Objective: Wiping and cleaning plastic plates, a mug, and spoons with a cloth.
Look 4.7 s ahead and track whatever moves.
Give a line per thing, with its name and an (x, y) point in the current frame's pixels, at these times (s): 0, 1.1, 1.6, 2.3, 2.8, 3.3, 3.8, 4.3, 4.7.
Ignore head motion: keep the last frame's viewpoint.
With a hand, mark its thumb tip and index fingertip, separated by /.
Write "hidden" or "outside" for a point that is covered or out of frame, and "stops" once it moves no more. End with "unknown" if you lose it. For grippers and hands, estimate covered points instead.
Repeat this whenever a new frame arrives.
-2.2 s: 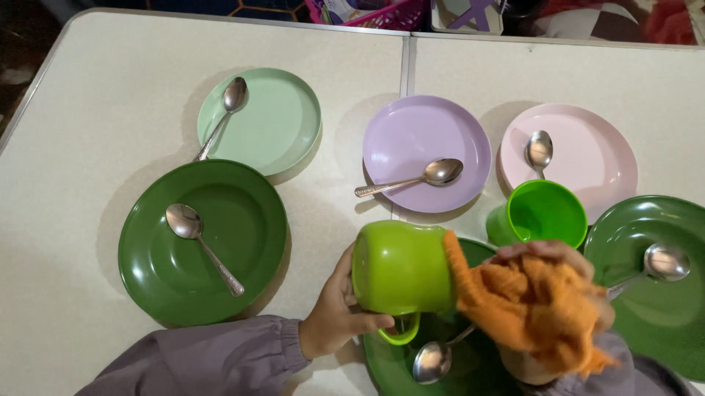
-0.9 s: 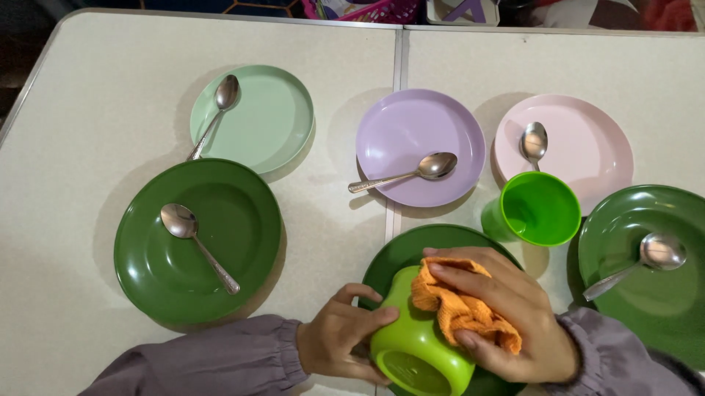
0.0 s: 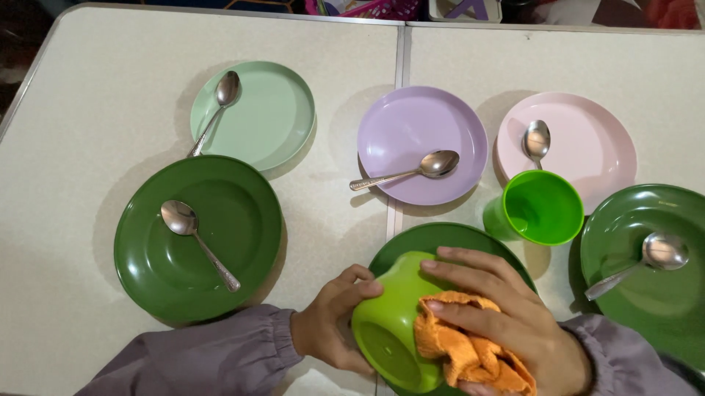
lime green plastic mug: (399, 324) (402, 335) (406, 350) (403, 304) (351, 211) (333, 192) (334, 198) stops
orange cloth: (468, 344) (469, 307) (485, 359) (477, 273) (451, 272) (452, 271) (445, 292) (435, 296) (399, 373)
dark green plastic plate: (454, 311) (454, 311) (454, 311) (454, 311) (454, 311) (449, 309) (453, 294) (447, 287) (447, 287)
left hand: (378, 376)/(378, 288) (385, 318)/(387, 256) (374, 308)/(390, 285) (360, 266)/(361, 251) (320, 238)/(322, 232) (321, 245)/(318, 251) (311, 242)/(326, 247) (316, 303)/(313, 269) (266, 303)/(257, 273)
right hand: (458, 383)/(430, 309) (462, 315)/(424, 272) (496, 378)/(432, 331) (456, 282)/(427, 237) (428, 266)/(420, 246) (423, 272)/(413, 248) (414, 277)/(409, 260) (408, 301)/(398, 246) (400, 395)/(388, 366)

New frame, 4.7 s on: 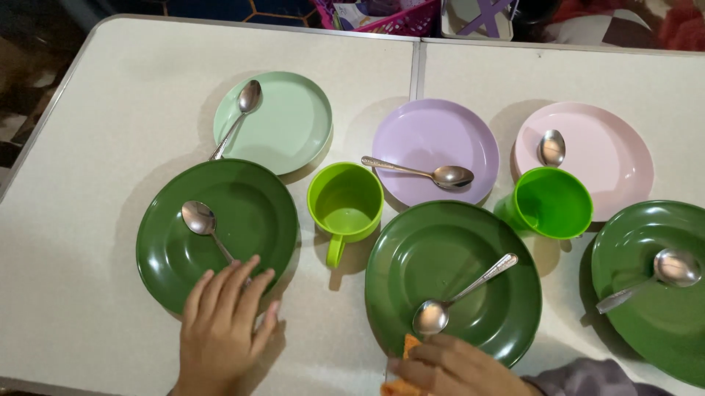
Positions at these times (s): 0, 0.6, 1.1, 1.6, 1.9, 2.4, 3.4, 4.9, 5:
orange cloth: (403, 372) (454, 378) (478, 306) (458, 259) (464, 263) (437, 269) (450, 248) (418, 291) (418, 298)
metal spoon: (216, 239) (242, 250) (239, 263) (360, 286) (427, 288) (436, 281) hidden hidden hidden
dark green plastic plate: (217, 239) (238, 248) (235, 257) stops
left hand: (275, 302)/(267, 272) (260, 286)/(264, 274) (265, 281)/(249, 271) (346, 337)/(358, 320) (403, 322)/(407, 269) (413, 322)/(432, 288) (407, 318)/(405, 300) (409, 322)/(393, 325) (406, 325)/(389, 326)
right hand: (405, 393)/(392, 365) outside/(435, 361) (491, 250)/(434, 278) (479, 234)/(455, 230) (538, 233)/(467, 221) (457, 313)/(450, 243) (456, 266)/(457, 251) (433, 288)/(421, 276) (428, 295)/(421, 298)

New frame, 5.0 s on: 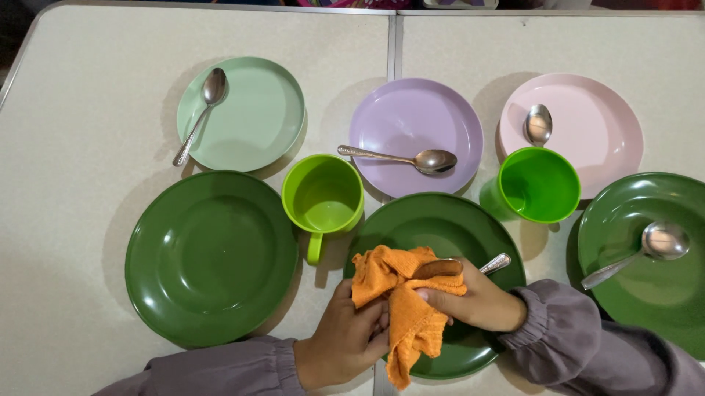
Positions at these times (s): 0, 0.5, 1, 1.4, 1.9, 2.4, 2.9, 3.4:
orange cloth: (408, 297) (431, 254) (468, 210) (457, 233) (437, 255) (407, 267) (424, 245) (415, 312)
metal spoon: hidden hidden (423, 282) (410, 284) (404, 288) (427, 276) (436, 270) (445, 297)
left hand: (396, 327)/(379, 328) (396, 316)/(385, 321) (406, 328)/(401, 266) (384, 315)/(400, 279) (381, 327)/(397, 291) (397, 331)/(411, 316) (415, 348)/(416, 317) (398, 395)/(393, 365)
right hand: (418, 295)/(411, 295) (444, 269)/(445, 251) (463, 251)/(465, 228) (471, 242)/(473, 209) (447, 265)/(442, 239) (431, 287)/(423, 259) (467, 217)/(419, 213) (428, 310)/(410, 279)

